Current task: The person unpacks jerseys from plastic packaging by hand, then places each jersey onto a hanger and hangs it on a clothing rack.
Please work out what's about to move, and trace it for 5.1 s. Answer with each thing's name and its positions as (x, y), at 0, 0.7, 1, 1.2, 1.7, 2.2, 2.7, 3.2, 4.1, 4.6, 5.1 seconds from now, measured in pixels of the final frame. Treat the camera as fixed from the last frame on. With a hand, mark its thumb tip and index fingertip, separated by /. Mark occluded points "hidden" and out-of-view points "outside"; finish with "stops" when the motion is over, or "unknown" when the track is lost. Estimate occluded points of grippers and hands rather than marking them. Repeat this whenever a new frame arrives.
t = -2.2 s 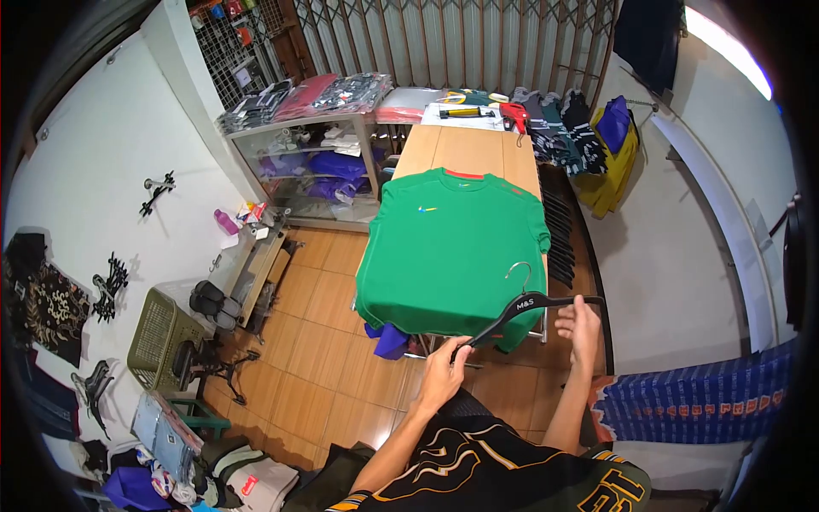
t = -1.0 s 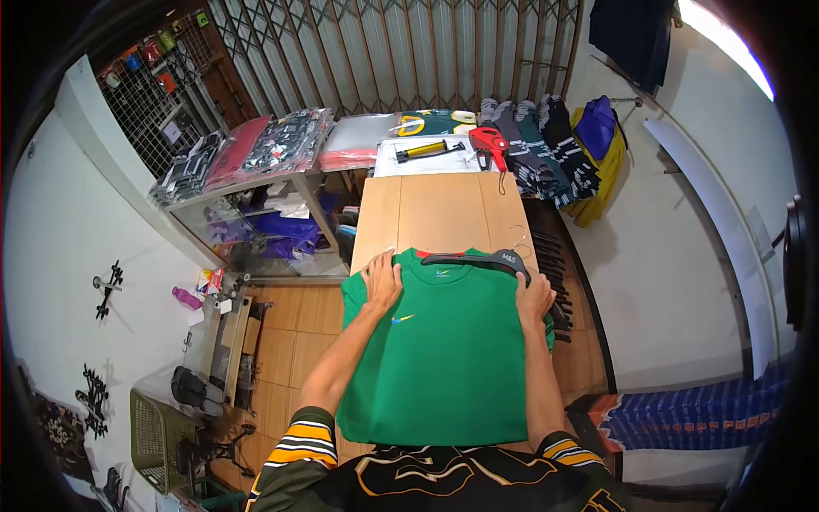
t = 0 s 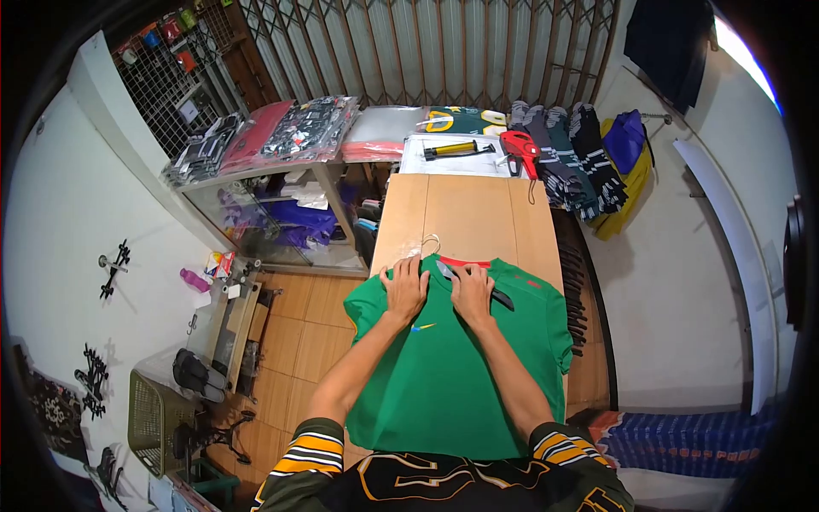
green T-shirt: (454, 352) (460, 356) (463, 359) (465, 353) (468, 352) (463, 354) (467, 378) (441, 493) outside hidden hidden
black M&S hanger: (443, 268) (440, 268) (437, 265) (443, 260) (466, 249) (460, 248) (479, 254) (509, 400) hidden hidden hidden
left hand: (427, 273)/(418, 255) (451, 275)/(440, 259) (453, 274)/(441, 259) (462, 269)/(452, 254) (481, 259)/(473, 235) (418, 268)/(413, 257) (410, 287)/(408, 274) (379, 432)/(375, 419) unknown
right hand: (453, 279)/(455, 268) (514, 285)/(525, 275) (512, 296)/(523, 289) (494, 310)/(505, 301) (497, 311)/(502, 304) (497, 310)/(502, 303) (543, 304)/(561, 287) (554, 472)/(570, 469) unknown

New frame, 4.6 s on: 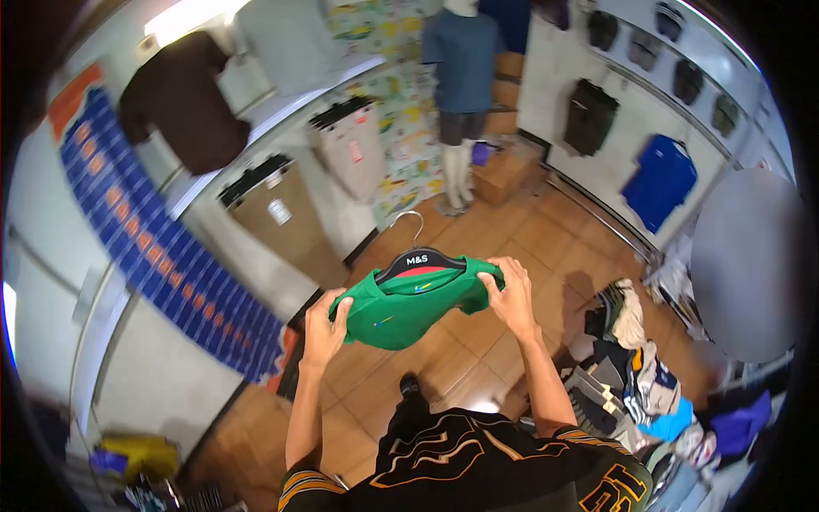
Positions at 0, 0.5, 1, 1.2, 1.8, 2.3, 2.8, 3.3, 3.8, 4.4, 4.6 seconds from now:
green T-shirt: (409, 307) (512, 244) (573, 232) (591, 221) (637, 195) (661, 180) (670, 178) (676, 176) (669, 170) (663, 176) (663, 176)
black M&S hanger: (417, 259) (535, 198) (605, 208) (619, 197) (656, 180) (679, 171) (685, 167) (685, 165) (677, 163) stops
left hand: (350, 300)/(345, 293) (483, 189)/(479, 188) (569, 182)/(568, 180) (591, 170)/(589, 168) (632, 150)/(629, 151) (655, 143)/(654, 145) (665, 145)/(662, 148) (666, 149)/(663, 151) (660, 147)/(657, 148) (597, 205)/(591, 206) (581, 211)/(578, 216)
right hand: (481, 274)/(489, 265) (573, 230)/(583, 227) (622, 237)/(629, 240) (637, 225)/(642, 228) (670, 201)/(675, 204) (689, 189)/(693, 190) (696, 182)/(699, 183) (698, 176)/(700, 177) (691, 175)/(692, 174) (650, 237)/(647, 240) (637, 240)/(633, 244)

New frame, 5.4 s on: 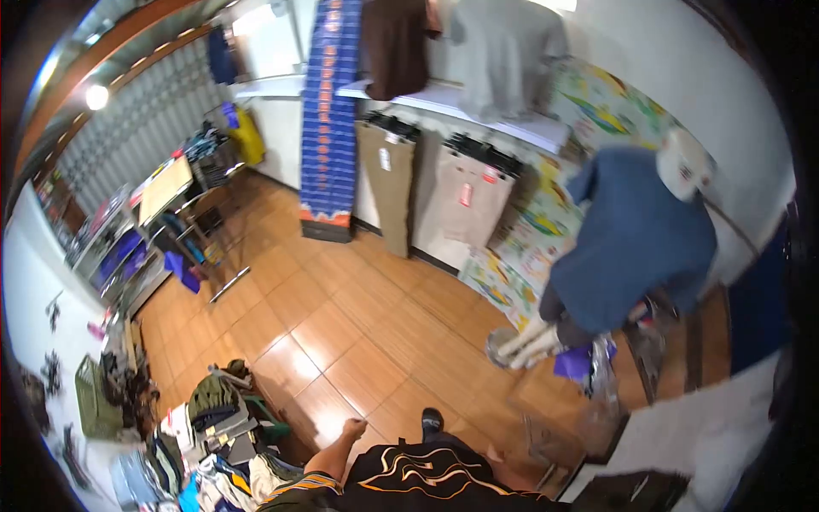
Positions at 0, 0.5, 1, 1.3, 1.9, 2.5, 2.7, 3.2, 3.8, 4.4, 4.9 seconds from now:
left hand: (369, 421)/(365, 427) (361, 461)/(359, 465) (288, 366)/(292, 373) (261, 344)/(264, 349) (255, 364)/(257, 364) (179, 327)/(181, 327) (163, 315)/(166, 316) (142, 321)/(144, 320) (125, 309)/(127, 311) (133, 241)/(135, 242) (136, 183)/(138, 182)
right hand: (486, 441)/(486, 449) (451, 348)/(452, 354) (394, 333)/(399, 336) (352, 312)/(354, 311) (273, 276)/(271, 277) (217, 271)/(219, 267) (199, 270)/(199, 268) (162, 285)/(162, 286) (143, 262)/(145, 263) (139, 221)/(141, 221) (147, 190)/(150, 184)

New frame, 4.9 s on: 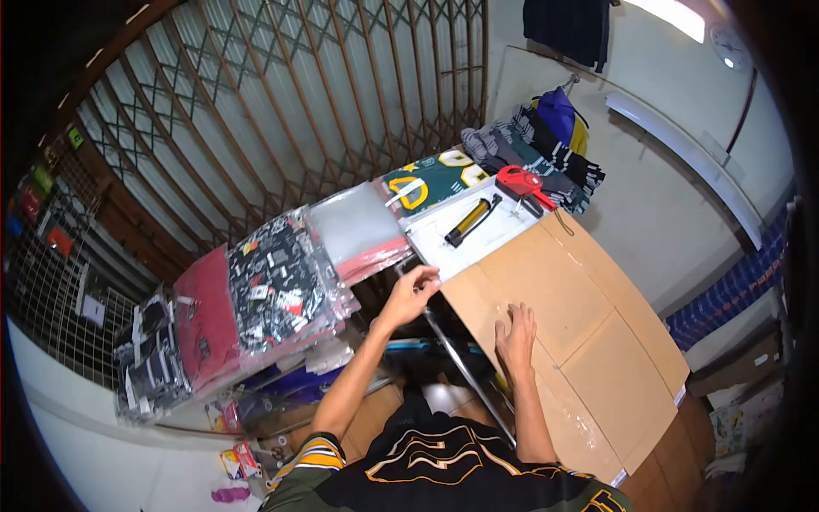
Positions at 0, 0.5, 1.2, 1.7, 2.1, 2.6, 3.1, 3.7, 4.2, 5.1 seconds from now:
teal and yellow number 88 jersey: (433, 180) (433, 180) (438, 189) (419, 161) (466, 141) (595, 303) (589, 328) stops
clear plastic jersey bag: (433, 180) (433, 180) (438, 189) (419, 161) (467, 144) (595, 306) (589, 333) stops
left hand: (437, 283)/(436, 272) (414, 190)/(410, 184) (399, 183)/(395, 174) (410, 126)/(410, 132) (457, 97)/(461, 103) (577, 301)/(577, 295) (565, 380)/(550, 339) (613, 396)/(627, 378) (617, 390)/(622, 387) (621, 390)/(618, 386)
right hand: (500, 323)/(512, 306) (504, 280)/(533, 273) (508, 279)/(532, 272) (510, 281)/(532, 274) (522, 301)/(539, 288) (601, 386)/(603, 382) (616, 394)/(611, 392) (617, 390)/(613, 391) (619, 391)/(614, 391) (624, 392)/(619, 394)

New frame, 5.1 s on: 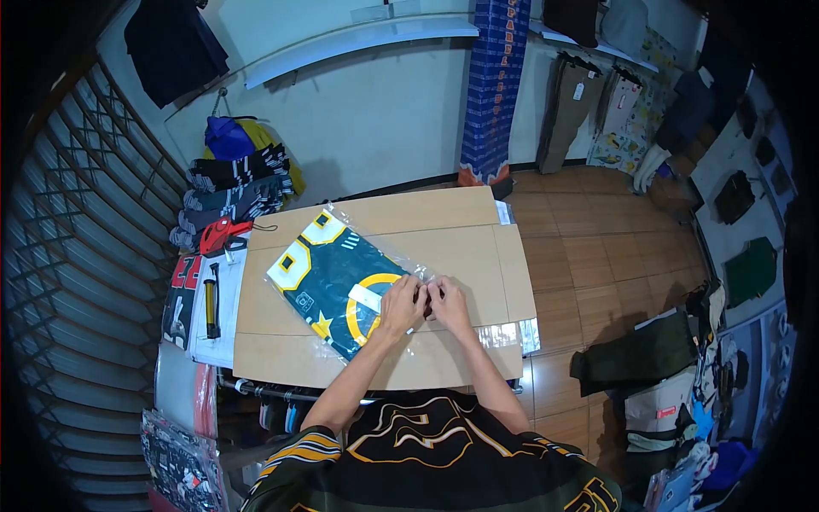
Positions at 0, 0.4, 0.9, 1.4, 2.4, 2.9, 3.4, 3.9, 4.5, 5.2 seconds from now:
teal and yellow number 88 jersey: (340, 283) (339, 282) (339, 283) (341, 283) (337, 280) (338, 279) (340, 281) (336, 277) (375, 284) (389, 285)
clear plastic jersey bag: (344, 285) (343, 284) (343, 285) (344, 286) (339, 283) (341, 283) (343, 285) (338, 279) (377, 288) (392, 289)
left hand: (424, 288)/(419, 287) (415, 283)/(411, 283) (411, 302)/(406, 289) (404, 326)/(394, 308) (378, 314)/(371, 309) (371, 327)/(363, 318) (380, 351)/(370, 338) (330, 324)/(316, 316) (334, 317)/(315, 305) (323, 285)/(307, 279)
right hand: (431, 284)/(432, 288) (431, 285)/(433, 289) (424, 295)/(433, 285) (416, 303)/(432, 278) (415, 306)/(425, 287) (416, 307)/(424, 289) (418, 307)/(425, 290) (420, 304)/(428, 288) (460, 284)/(464, 271) (453, 303)/(450, 297)

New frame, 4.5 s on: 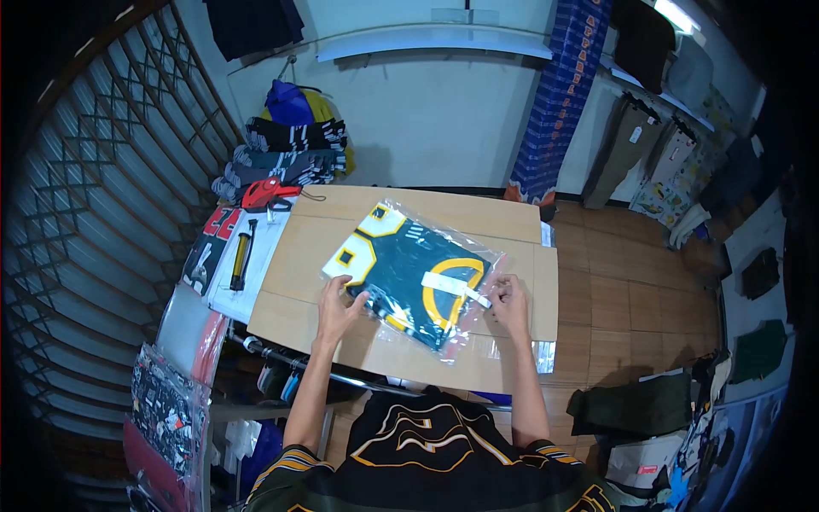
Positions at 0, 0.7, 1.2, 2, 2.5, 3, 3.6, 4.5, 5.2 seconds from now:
teal and yellow number 88 jersey: (412, 274) (424, 278) (422, 276) (426, 278) (459, 293) (453, 292) (453, 292) (453, 292) hidden
clear plastic jersey bag: (413, 278) (427, 282) (424, 280) (421, 282) (380, 283) (312, 291) (148, 376) (163, 329) (178, 325)
left hand: (366, 295)/(350, 280) (360, 263)/(345, 255) (363, 264)/(346, 256) (343, 251)/(340, 260) (300, 264)/(299, 271) (234, 263)/(235, 271) (124, 346)/(133, 344) (116, 331)/(120, 331) (149, 334)/(152, 335)
right hand: (492, 292)/(499, 280) (483, 308)/(481, 302) (463, 313)/(462, 312) (485, 289)/(497, 287) (520, 293)/(535, 281) (463, 295)/(488, 278) (253, 303)/(262, 270) (171, 263)/(176, 265) (172, 303)/(168, 285)

